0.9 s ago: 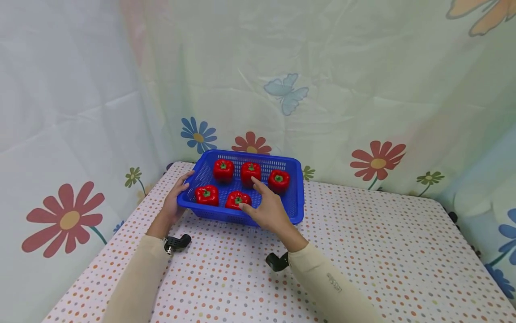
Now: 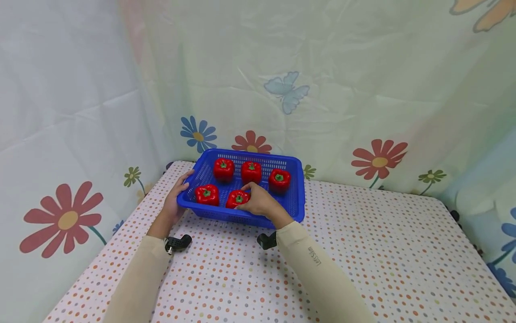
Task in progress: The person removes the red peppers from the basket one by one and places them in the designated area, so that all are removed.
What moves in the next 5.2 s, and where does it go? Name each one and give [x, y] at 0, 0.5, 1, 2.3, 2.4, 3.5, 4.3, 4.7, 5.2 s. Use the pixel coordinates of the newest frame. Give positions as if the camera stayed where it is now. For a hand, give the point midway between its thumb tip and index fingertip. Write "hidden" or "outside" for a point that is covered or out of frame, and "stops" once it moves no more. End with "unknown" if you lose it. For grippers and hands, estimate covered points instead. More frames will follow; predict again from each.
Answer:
red bell pepper: [238, 200] [238, 200] [241, 198] [317, 160] [319, 169] [314, 180] stops
right hand: [251, 199] [251, 199] [251, 197] [330, 157] [335, 165] [328, 160] [292, 176] stops

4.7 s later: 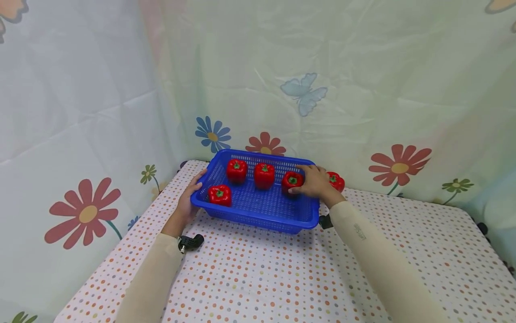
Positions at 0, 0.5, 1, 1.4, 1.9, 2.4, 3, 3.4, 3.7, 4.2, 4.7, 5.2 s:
red bell pepper: [293, 183] [292, 183] [291, 183] [292, 182] [297, 168] [326, 156] [369, 180] [362, 191] stops
right hand: [305, 178] [306, 181] [305, 182] [306, 181] [309, 168] [341, 154] [381, 176] [377, 189] [375, 192] [363, 185] [286, 194] [245, 192]

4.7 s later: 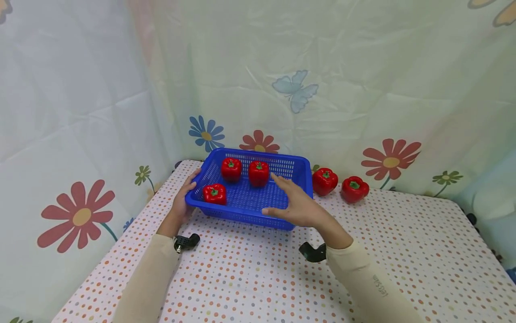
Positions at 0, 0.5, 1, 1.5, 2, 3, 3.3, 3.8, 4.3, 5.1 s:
red bell pepper: [214, 194] [214, 194] [213, 193] [213, 193] [218, 190] [250, 175] [284, 172] [333, 170] [392, 177] [393, 192]
right hand: [280, 191] [239, 190] [225, 190] [225, 192] [228, 189] [258, 171] [293, 168] [343, 165] [405, 169] [410, 187]

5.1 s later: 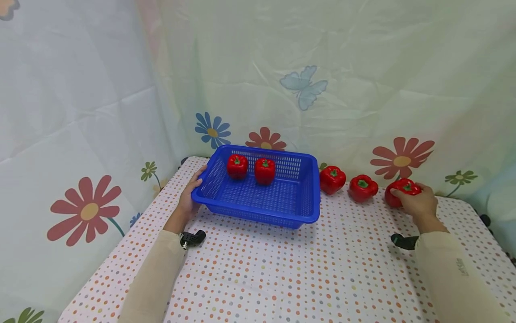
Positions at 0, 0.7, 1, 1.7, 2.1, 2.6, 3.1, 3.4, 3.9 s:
right hand: [421, 187] [381, 147] [334, 145] [286, 150] [280, 155] [278, 164] [279, 167] [278, 168] [279, 160]

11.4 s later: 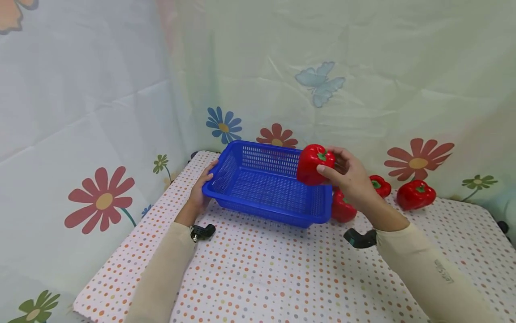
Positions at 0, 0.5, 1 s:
red bell pepper: [315, 165] [388, 197] [384, 216]
right hand: [332, 158] [406, 192] [404, 211]

